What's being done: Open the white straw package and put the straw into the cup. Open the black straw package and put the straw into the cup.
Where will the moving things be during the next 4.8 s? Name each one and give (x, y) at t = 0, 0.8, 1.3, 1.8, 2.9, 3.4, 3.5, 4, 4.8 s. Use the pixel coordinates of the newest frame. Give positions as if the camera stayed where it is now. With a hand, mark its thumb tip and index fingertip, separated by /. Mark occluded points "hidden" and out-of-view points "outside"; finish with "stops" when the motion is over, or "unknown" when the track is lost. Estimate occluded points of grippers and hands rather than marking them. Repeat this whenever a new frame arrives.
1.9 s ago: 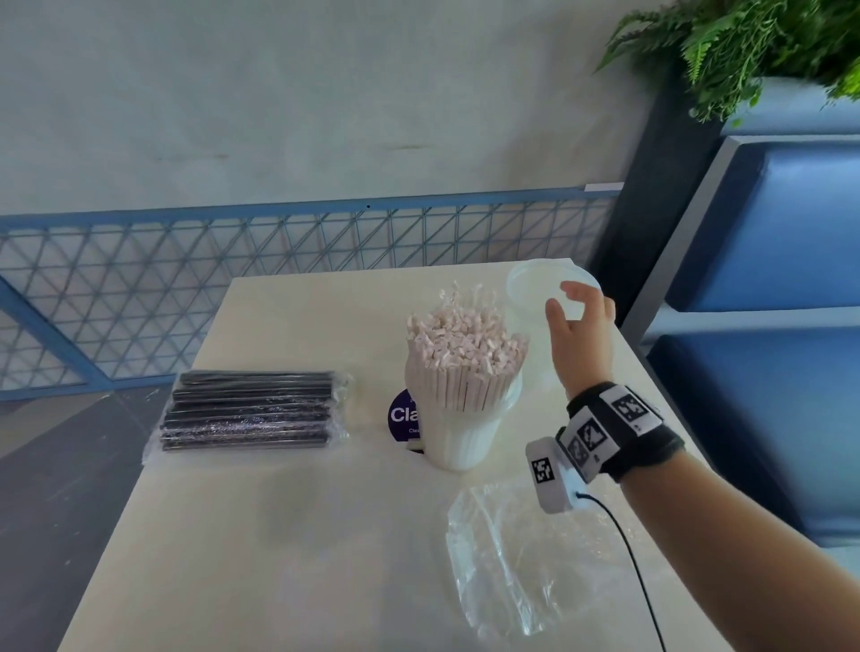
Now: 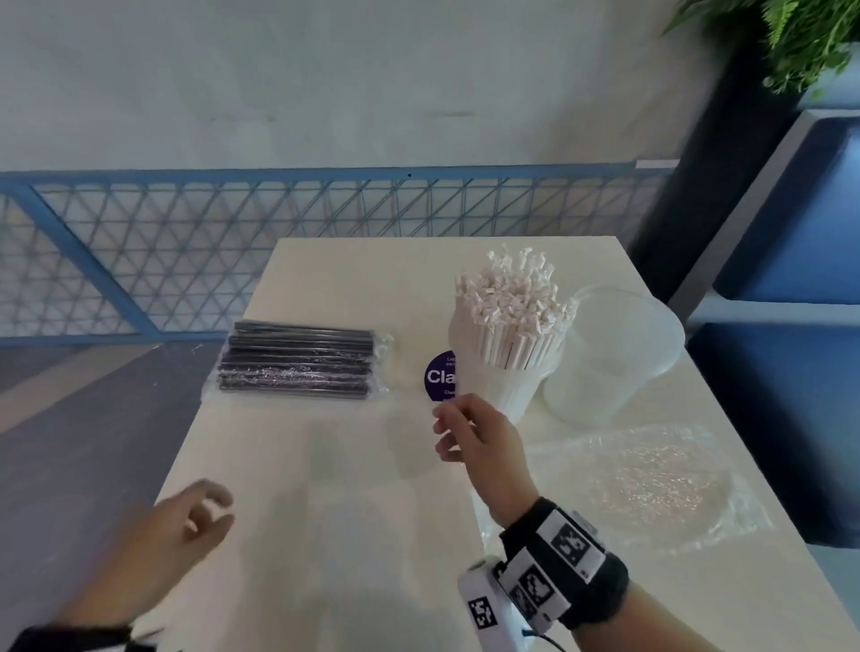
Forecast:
clear plastic bag for black straws: (298, 360) (313, 361) (339, 390) (427, 417) (716, 445) (716, 449) (701, 446) (679, 372) (606, 436)

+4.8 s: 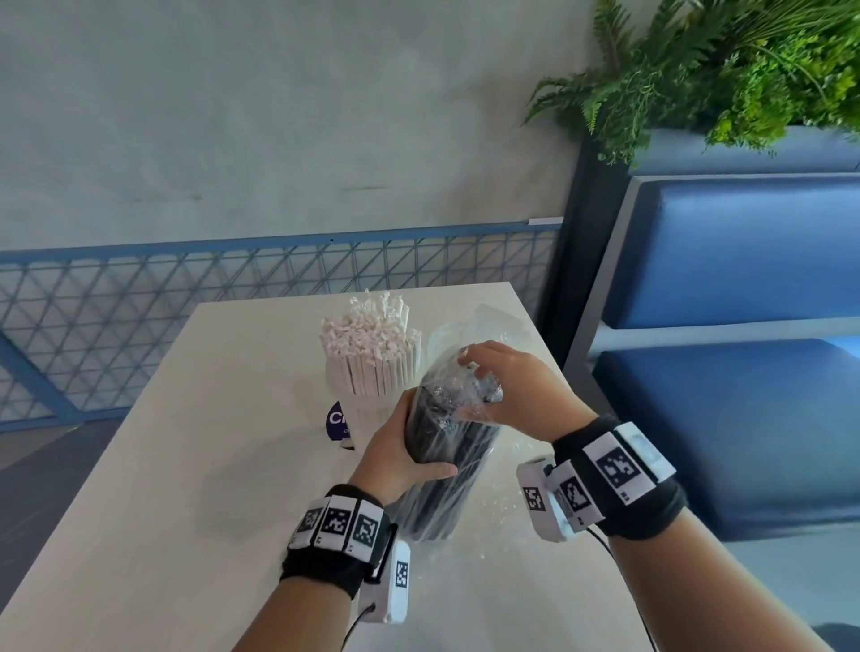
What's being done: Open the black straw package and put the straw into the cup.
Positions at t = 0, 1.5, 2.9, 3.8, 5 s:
bunch of wrapped black straws: hidden (450, 371) (505, 286) (582, 151) (508, 329)
left hand: (461, 469)/(436, 391) (472, 433)/(442, 370) (476, 419)/(416, 357) (452, 417)/(398, 355) (453, 419)/(398, 354)
right hand: (453, 408)/(451, 360) (432, 356)/(456, 360) (444, 318)/(455, 305) (517, 191)/(522, 184) (432, 338)/(430, 322)

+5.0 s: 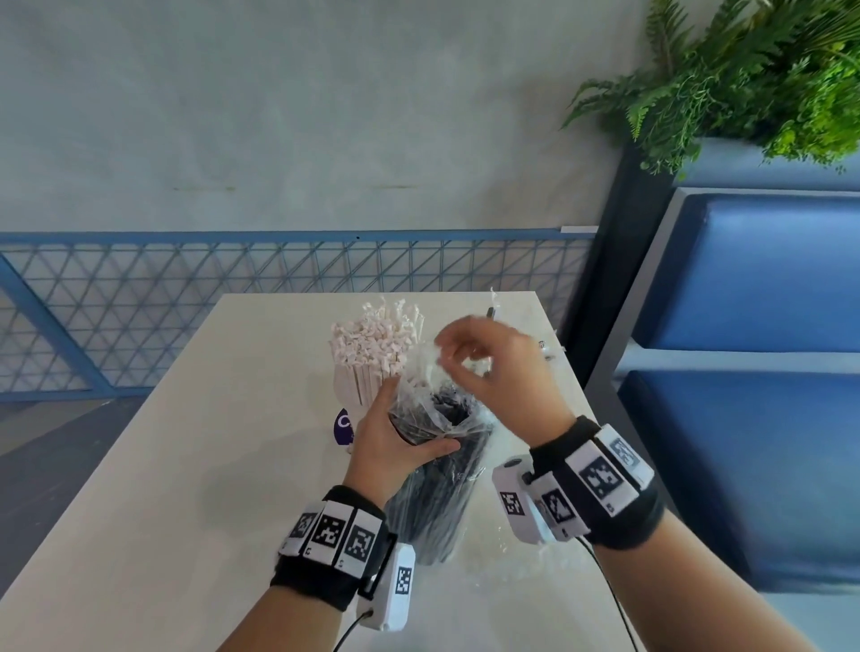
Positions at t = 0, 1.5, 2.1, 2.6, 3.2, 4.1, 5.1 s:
bunch of wrapped black straws: hidden (439, 395) (439, 386) (454, 362) (455, 339) (466, 310) (493, 272)
left hand: (459, 442)/(408, 367) (456, 453)/(432, 409) (452, 447)/(433, 408) (454, 444)/(438, 404) (447, 437)/(429, 398) (441, 433)/(428, 400) (438, 428)/(427, 406)
right hand: (442, 356)/(441, 339) (416, 426)/(435, 383) (408, 399)/(424, 379) (404, 367)/(447, 327) (414, 346)/(476, 303) (414, 336)/(427, 329) (429, 315)/(436, 323)

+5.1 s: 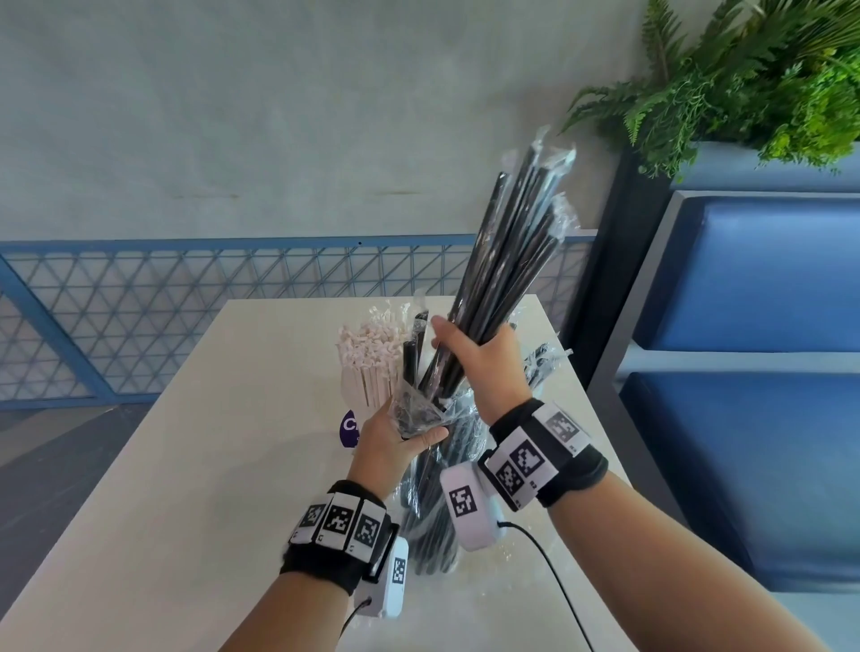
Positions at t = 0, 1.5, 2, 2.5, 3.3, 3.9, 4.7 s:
clear plastic bag for black straws: (435, 470) (437, 458) (439, 456) (441, 461) (437, 453) (440, 455) (433, 469)
bunch of wrapped black straws: (497, 276) (502, 333) (506, 364) (501, 361) (477, 365) stops
left hand: (444, 428)/(433, 407) (441, 433)/(426, 402) (443, 432)/(428, 400) (443, 430)/(427, 398) (463, 465)/(429, 393) (462, 484)/(448, 425) (453, 486)/(437, 429)
right hand: (435, 317)/(442, 325) (481, 326)/(491, 316) (490, 334)/(486, 330) (482, 349)/(490, 338) (443, 419)/(467, 370) (455, 436)/(484, 389) (484, 420)/(469, 419)

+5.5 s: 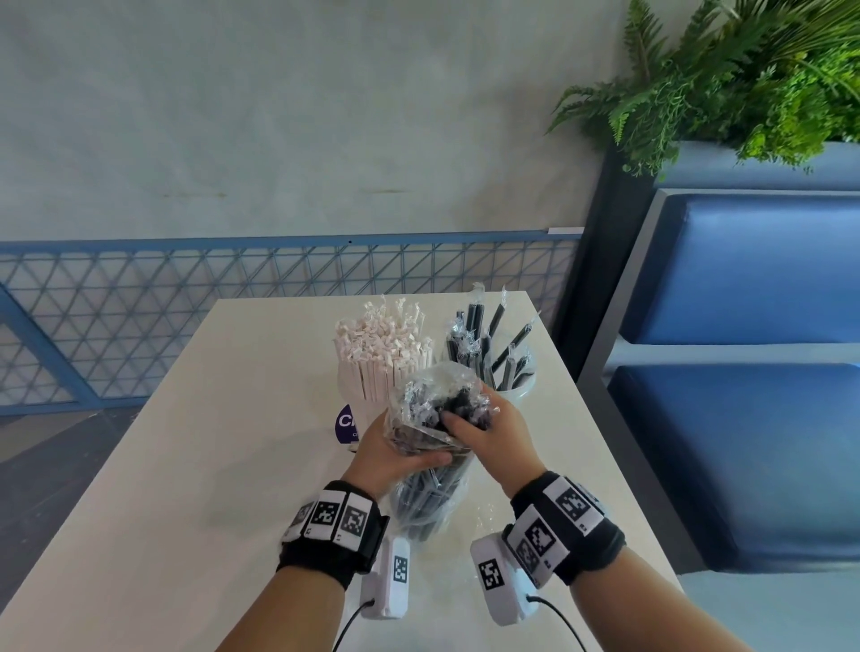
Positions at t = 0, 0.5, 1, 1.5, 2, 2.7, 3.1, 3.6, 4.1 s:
bunch of wrapped black straws: (464, 413) (489, 376) (512, 347) (535, 323) (598, 290) (506, 342) (488, 345) (500, 353) (500, 353)
bunch of wrapped black straws: hidden hidden hidden hidden (408, 460) (414, 452) (417, 448) (419, 450) (442, 430)
left hand: (449, 463)/(434, 410) (443, 457)/(436, 426) (445, 458)/(439, 427) (449, 443)/(436, 411) (442, 445)/(424, 417) (440, 429)/(424, 409) (445, 428)/(427, 411) (441, 443)/(426, 413) (464, 473)/(448, 416)
right hand: (441, 417)/(450, 384) (481, 344)/(484, 322) (480, 340)/(490, 332) (496, 326)/(506, 320) (575, 269)/(587, 267) (480, 354)/(502, 337) (469, 325)/(462, 309) (452, 376)/(446, 361) (422, 452)/(436, 392)

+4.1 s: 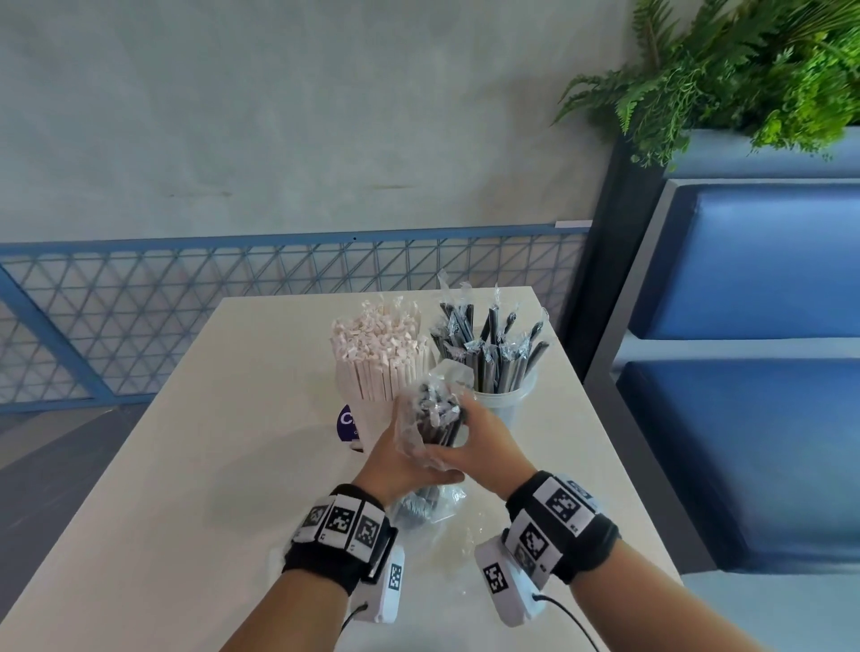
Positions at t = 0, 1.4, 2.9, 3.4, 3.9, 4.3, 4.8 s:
clear plastic bag for black straws: (431, 448) (425, 447) (410, 424) (478, 435) (505, 464) (470, 509) (461, 521)
bunch of wrapped black straws: (437, 430) (531, 313) (480, 334) (492, 341) stops
left hand: (461, 474)/(446, 416) (450, 460)/(433, 428) (424, 415)/(414, 394) (478, 466)/(474, 414) (376, 454)/(366, 460) (356, 491)/(360, 500) (355, 509)/(350, 489)
right hand: (418, 453)/(433, 391) (501, 295)/(515, 291) (452, 353)/(487, 329) (489, 422)/(502, 427) (584, 437)/(579, 450) (575, 463)/(574, 476) (560, 480)/(559, 490)

